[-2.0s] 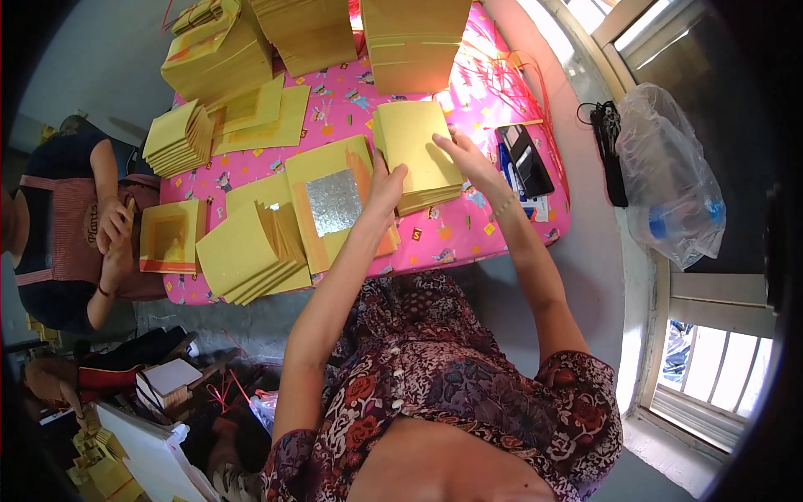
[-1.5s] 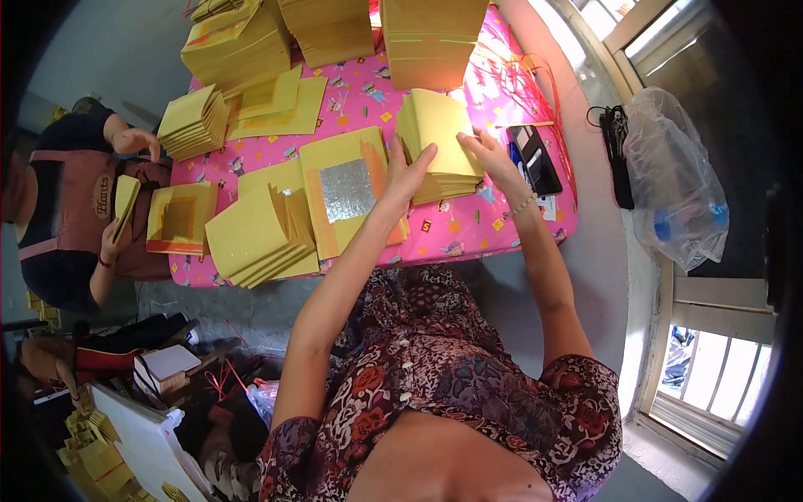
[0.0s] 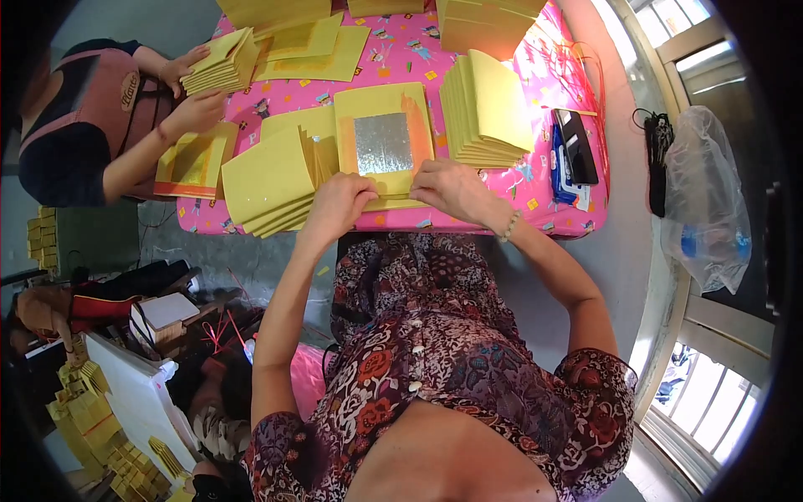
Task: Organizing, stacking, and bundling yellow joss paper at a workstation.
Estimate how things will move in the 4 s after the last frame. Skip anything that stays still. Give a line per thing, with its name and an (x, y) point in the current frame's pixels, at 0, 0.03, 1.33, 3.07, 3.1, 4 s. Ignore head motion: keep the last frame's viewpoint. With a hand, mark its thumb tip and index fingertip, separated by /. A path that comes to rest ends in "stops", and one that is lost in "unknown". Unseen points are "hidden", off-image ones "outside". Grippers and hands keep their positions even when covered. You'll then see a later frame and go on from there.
yellow joss paper with silver foil: (383, 143) (383, 144) (382, 137) (384, 115) stops
left hand: (374, 197)/(371, 193) (373, 196)/(370, 192) (385, 208)/(391, 186) (408, 149)/(385, 107) stops
right hand: (416, 196)/(422, 189) (416, 195)/(421, 189) (418, 157)/(420, 148) (384, 107)/(381, 89) stops

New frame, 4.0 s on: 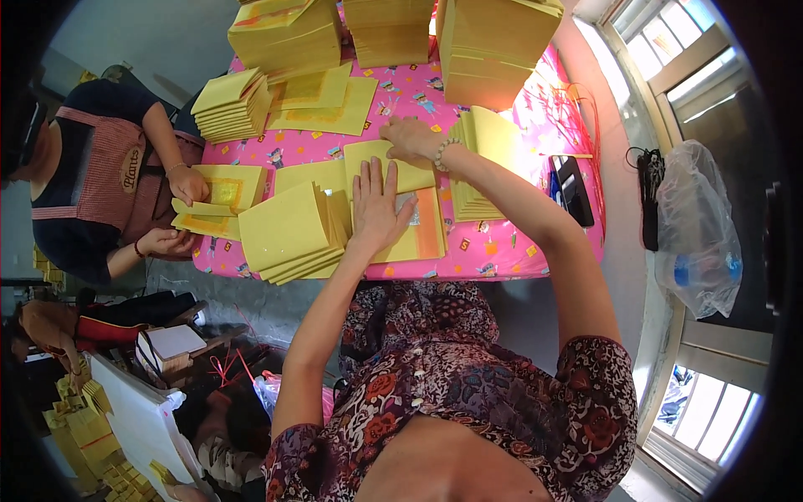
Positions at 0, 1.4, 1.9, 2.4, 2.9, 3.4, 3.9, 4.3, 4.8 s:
yellow joss paper with silver foil: (390, 167) (391, 163) (390, 150) (376, 129) (283, 216) (297, 227) (297, 230) (297, 230) (287, 220)
left hand: (413, 200)/(390, 162) (397, 212)/(385, 178) (387, 182)/(355, 174) (353, 152)/(341, 142) (260, 247)/(248, 243) (273, 255)/(268, 253) (274, 258)/(265, 253) (277, 259)/(271, 250) (273, 252)/(270, 239)
right hand: (392, 157)/(387, 138) (422, 197)/(418, 187) (415, 181)/(419, 176) (410, 174)/(407, 157) (332, 224)/(309, 215) (332, 246)/(320, 229) (333, 260)/(321, 237) (344, 258)/(328, 234) (417, 259)/(416, 240)

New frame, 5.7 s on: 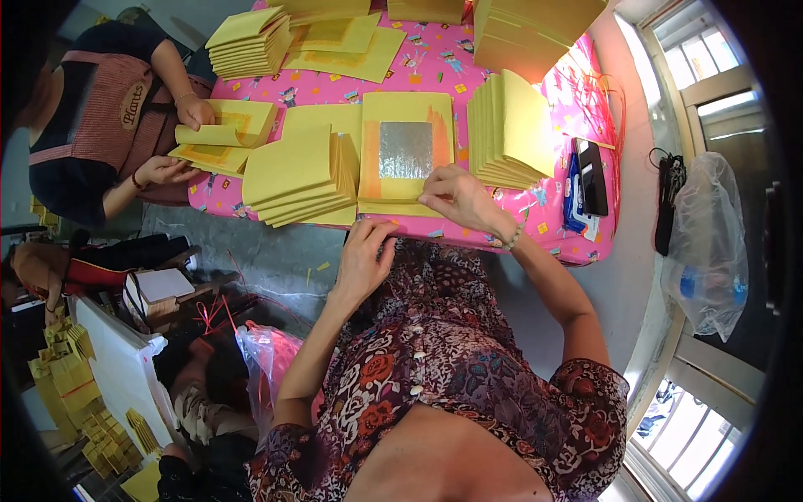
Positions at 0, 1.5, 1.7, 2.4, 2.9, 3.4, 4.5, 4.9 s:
yellow joss paper with silver foil: (405, 151) (410, 114) (410, 117) (409, 119) (410, 120) (409, 119) (407, 118) (410, 104)
left hand: (391, 242)/(395, 226) (433, 179)/(424, 133) (436, 171)/(423, 127) (435, 167)/(421, 125) (435, 167)/(421, 125) (438, 171)/(421, 128) (405, 157)/(388, 120) (405, 139)/(371, 124)
right hand: (426, 201)/(431, 198) (426, 84)/(434, 84) (419, 92)/(428, 84) (414, 98)/(405, 94) (412, 101)/(408, 93) (420, 93)/(417, 83) (433, 154)/(432, 145) (434, 145)/(435, 136)

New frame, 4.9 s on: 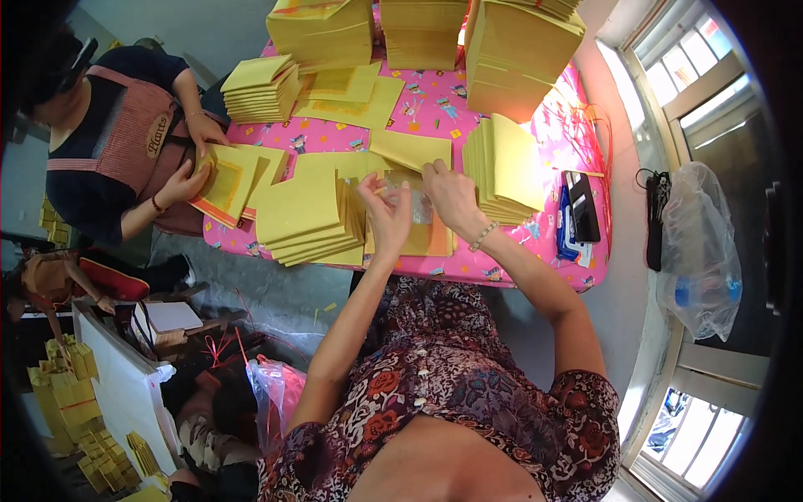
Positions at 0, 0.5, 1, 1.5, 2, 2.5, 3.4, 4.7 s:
yellow joss paper with silver foil: (410, 151) (391, 136) (290, 201) (310, 212) (309, 213) (298, 196) stops
left hand: (406, 183)/(376, 170) (378, 152)/(345, 138) (273, 214)/(248, 211) (293, 234)/(266, 227) (300, 237)/(306, 228) (289, 230)/(296, 217) (414, 256)/(415, 241) (408, 255)/(406, 245)
right hand: (433, 188)/(434, 180) (424, 181)/(424, 163) (337, 209)/(322, 198) (343, 236)/(336, 218) (353, 246)/(339, 217) (428, 258)/(428, 236) (417, 151)/(415, 140) (438, 252)/(443, 242)

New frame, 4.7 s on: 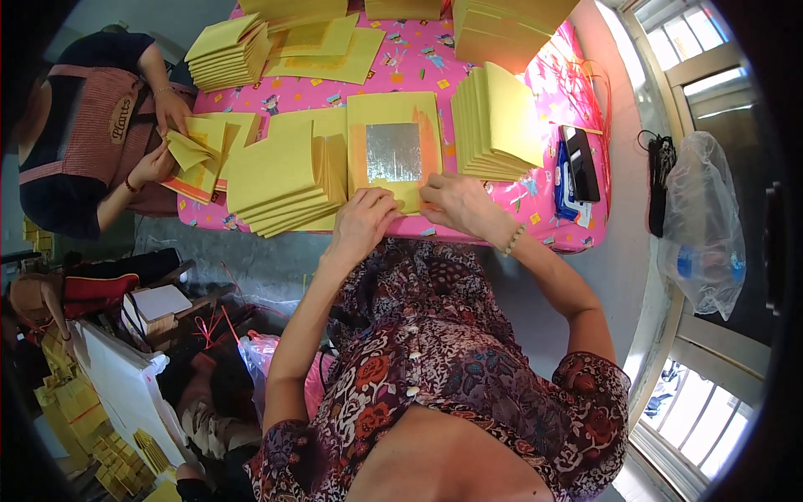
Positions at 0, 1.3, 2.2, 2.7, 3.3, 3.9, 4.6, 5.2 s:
yellow joss paper with silver foil: (393, 152) (395, 151) (391, 126) (395, 121) stops
right hand: (427, 212)/(433, 201) (422, 190)/(428, 189) (423, 133)/(430, 127) (410, 99)/(417, 92) (399, 106)/(394, 95) (400, 107)/(391, 96) (420, 147)/(414, 129) (420, 170)/(417, 141)

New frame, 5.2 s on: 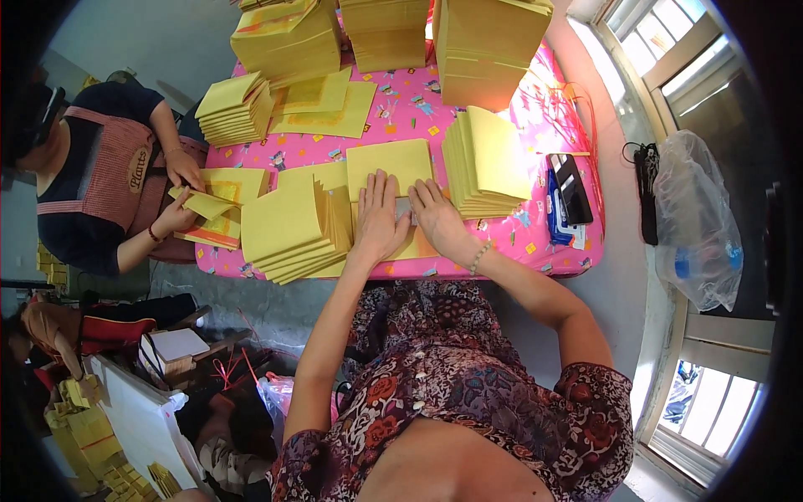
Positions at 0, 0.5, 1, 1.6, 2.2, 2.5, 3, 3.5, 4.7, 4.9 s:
yellow joss paper with silver foil: (389, 168) (391, 169) (391, 170) (388, 162) (366, 145) (277, 183) (288, 222) (291, 226) (288, 215) (290, 214)
left hand: (408, 213)/(391, 176) (402, 221)/(376, 188) (400, 219)/(376, 189) (397, 205)/(365, 176) (362, 159)/(353, 149) (267, 193)/(237, 192) (283, 237)/(254, 234) (282, 242)/(255, 237) (274, 234)/(269, 229) (273, 231)/(270, 222)
right hand: (420, 214)/(414, 187) (416, 217)/(404, 189) (415, 214)/(399, 188) (410, 192)/(411, 182) (403, 180)/(394, 157) (334, 191)/(312, 181) (323, 237)/(312, 226) (325, 250)/(315, 237) (420, 255)/(414, 236) (421, 257)/(418, 237)

